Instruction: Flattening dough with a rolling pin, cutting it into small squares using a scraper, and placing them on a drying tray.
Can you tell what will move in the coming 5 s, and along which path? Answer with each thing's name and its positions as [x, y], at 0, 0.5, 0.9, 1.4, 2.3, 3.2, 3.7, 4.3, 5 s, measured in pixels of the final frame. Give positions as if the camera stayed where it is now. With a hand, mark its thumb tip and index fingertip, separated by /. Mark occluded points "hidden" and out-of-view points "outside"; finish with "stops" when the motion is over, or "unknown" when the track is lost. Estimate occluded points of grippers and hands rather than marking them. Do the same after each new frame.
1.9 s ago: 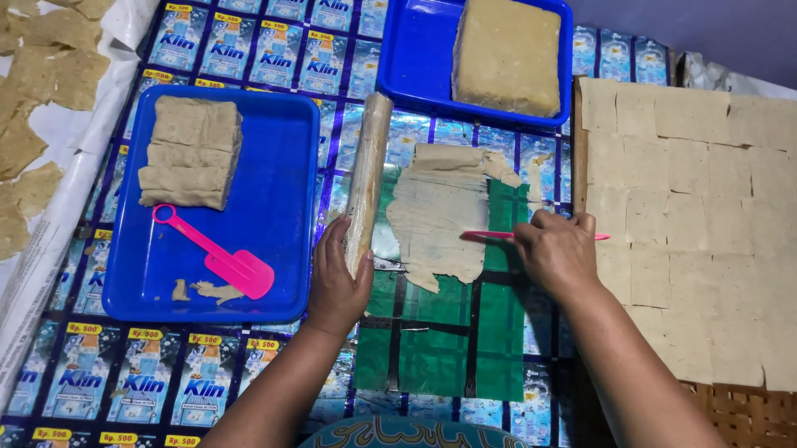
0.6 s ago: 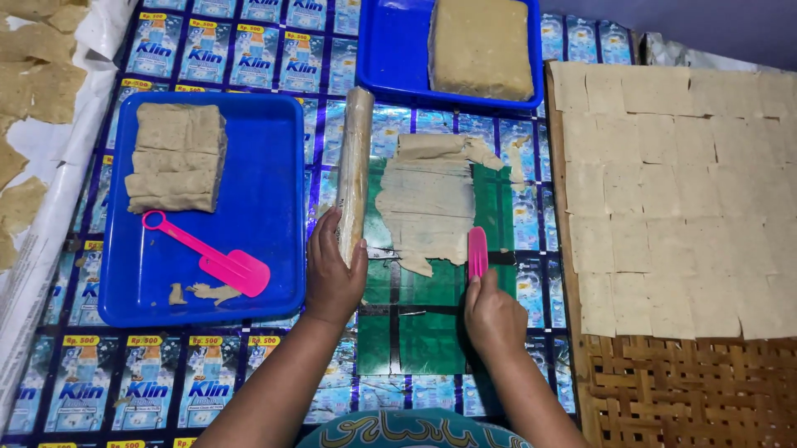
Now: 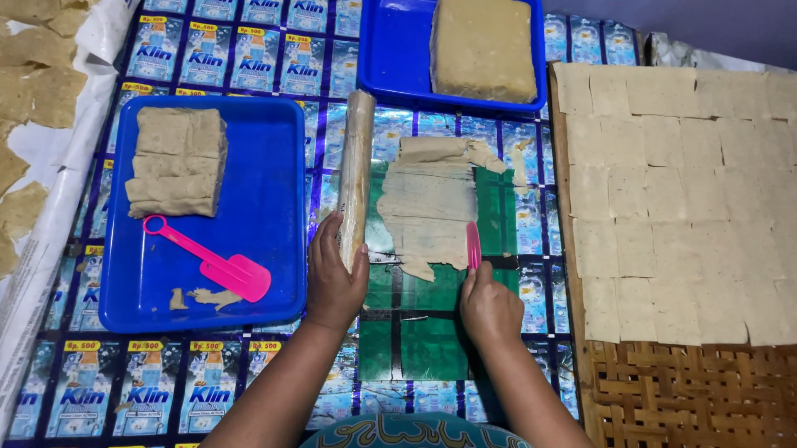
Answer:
pink plastic scraper: [474, 268] [475, 235] [472, 210] [416, 251] [430, 214] [512, 198] [490, 219] [484, 230] [503, 243]
left hand: [364, 245]/[343, 218] [364, 243]/[344, 216] [365, 244]/[344, 218] [364, 244]/[344, 218] [364, 244]/[344, 217] [366, 249]/[363, 226] [399, 232]/[404, 207] [423, 194]/[429, 192] [410, 177]/[424, 190]
right hand: [472, 274]/[479, 281] [470, 237]/[478, 249] [467, 210]/[475, 220] [412, 253]/[423, 254] [425, 220]/[433, 216] [516, 201]/[512, 206] [487, 216]/[488, 231] [485, 228]/[484, 239] [506, 238]/[508, 250]

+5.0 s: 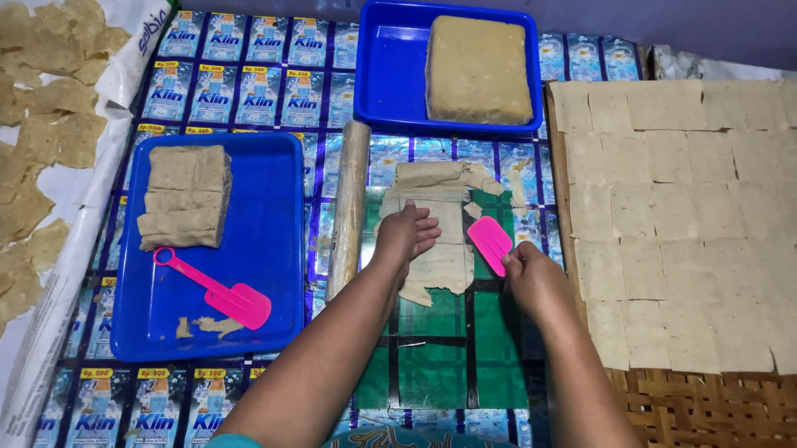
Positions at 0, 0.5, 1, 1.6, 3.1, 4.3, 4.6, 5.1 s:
pink plastic scraper: [506, 265] [479, 253] [456, 259] [489, 257] [488, 257] [488, 257] [488, 257] [526, 244]
cut rectangular dough piece: [446, 224] [440, 222] [419, 226] [399, 214] [643, 362] [606, 385] stops
left hand: [407, 201]/[424, 213] [408, 196]/[423, 210] [422, 201]/[424, 216] [392, 193]/[398, 193] [584, 362]/[588, 363] [589, 376]/[580, 378] [541, 358]/[538, 358] [397, 274]/[408, 251]
right hand: [507, 261]/[511, 272] [480, 249]/[486, 255] [459, 277]/[463, 263] [478, 268]/[495, 252] [675, 381]/[663, 363] outside/[697, 439] [581, 339]/[571, 325] [527, 277]/[539, 264]

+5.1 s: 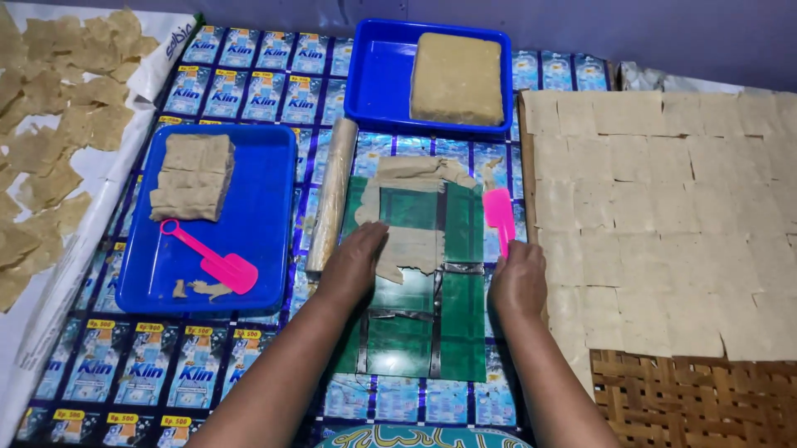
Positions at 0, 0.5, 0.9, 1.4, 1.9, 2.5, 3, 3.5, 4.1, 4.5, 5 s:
plastic-wrapped rolling pin: [331, 194] [331, 194] [331, 194] [331, 194] [323, 174] [387, 216] [407, 191] [397, 204] [396, 207] [398, 191] [388, 207]
flattened dough sheet: [408, 243] [400, 251] [393, 253] [398, 214] [395, 178] [388, 171] stops
left hand: [376, 247]/[388, 228] [380, 244]/[380, 229] [379, 241]/[375, 236] [371, 196]/[376, 197] [346, 181]/[322, 141] [393, 216]/[399, 176] [369, 145]/[357, 120] [354, 166]/[352, 141] [355, 178]/[348, 152] [346, 133]/[344, 116] [350, 188]/[344, 163]
right hand: [500, 261]/[511, 249] [425, 249]/[432, 243] [420, 248]/[424, 242] [434, 216]/[431, 208] [446, 178]/[439, 173] [427, 218]/[418, 167] [431, 146]/[445, 130] [422, 167]/[431, 140] [419, 178]/[431, 152] [423, 124]/[439, 91] [411, 183]/[421, 157]

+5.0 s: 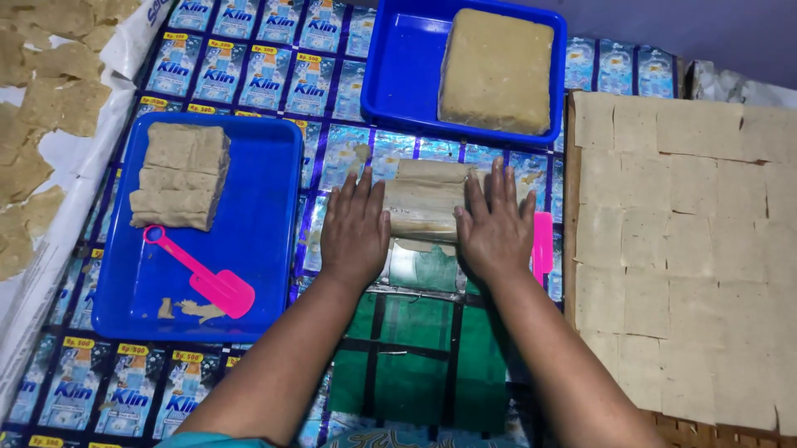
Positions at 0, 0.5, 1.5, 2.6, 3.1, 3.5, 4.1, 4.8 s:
plastic-wrapped rolling pin: [423, 221] [477, 206] [522, 203] [442, 199] [429, 216] [429, 248] [437, 200] [433, 252]
left hand: [387, 213]/[382, 182] [383, 241]/[357, 212] [407, 228]/[387, 196] [401, 162]/[392, 126] [394, 210]/[388, 175] [388, 268]/[384, 228] [406, 172]/[403, 143] [400, 260]/[391, 224]
right hand: [457, 209]/[470, 177] [508, 261]/[529, 222] [526, 265]/[555, 240] [471, 224]/[472, 189] [462, 206]/[471, 178] [456, 270]/[479, 226] [473, 176]/[497, 141] [466, 264]/[499, 228]

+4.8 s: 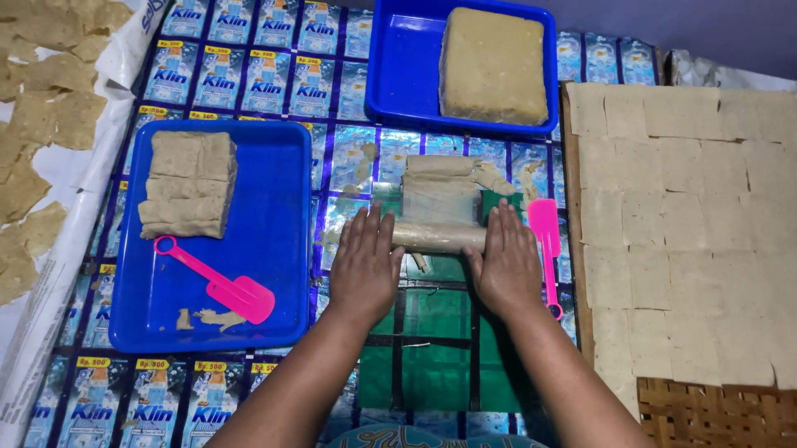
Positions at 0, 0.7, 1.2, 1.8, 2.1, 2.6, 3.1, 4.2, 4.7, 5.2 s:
plastic-wrapped rolling pin: [436, 238] [430, 179] [450, 209] [515, 182] [514, 174] [452, 206] [434, 223] [437, 191] [437, 241] [391, 206]
left hand: [402, 248]/[391, 214] [392, 139]/[381, 102] [388, 244]/[403, 217] [420, 266]/[413, 265] [450, 246]/[444, 237] [397, 210]/[393, 185] [404, 196]/[396, 171] [402, 131]/[384, 95] [405, 248]/[397, 210] [392, 276]/[361, 238]
right hand: [466, 249]/[495, 211] [463, 133]/[480, 97] [487, 239]/[488, 198] [530, 235]/[561, 203] [526, 230]/[559, 199] [486, 247]/[499, 204] [460, 220]/[478, 184] [466, 139]/[480, 105] [458, 265]/[481, 224] [547, 250]/[560, 224]

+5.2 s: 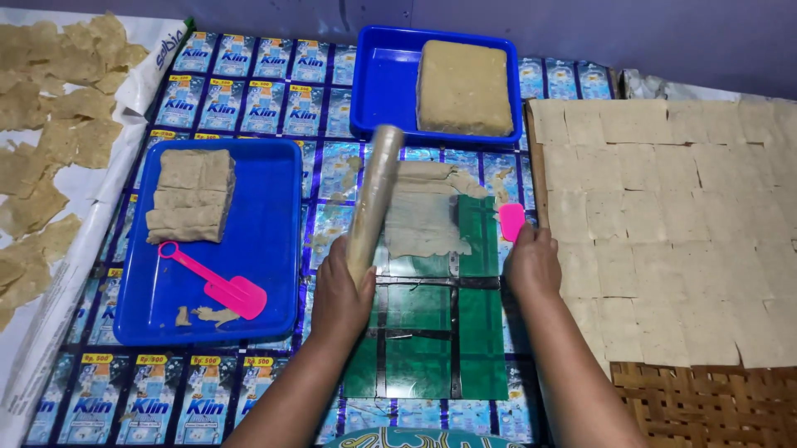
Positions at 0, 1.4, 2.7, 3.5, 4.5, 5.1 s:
plastic-wrapped rolling pin: [371, 208] [349, 212] [352, 216] [352, 207] stops
pink plastic scraper: [516, 239] [445, 258] [388, 299] [381, 245] [527, 199] [485, 182]
left hand: [374, 272]/[344, 238] [368, 273]/[356, 240] stops
right hand: [517, 250]/[527, 225] [451, 254]/[458, 259] [400, 293]/[411, 288] [399, 248]/[410, 246] [516, 204]/[517, 207] [476, 193]/[479, 195]

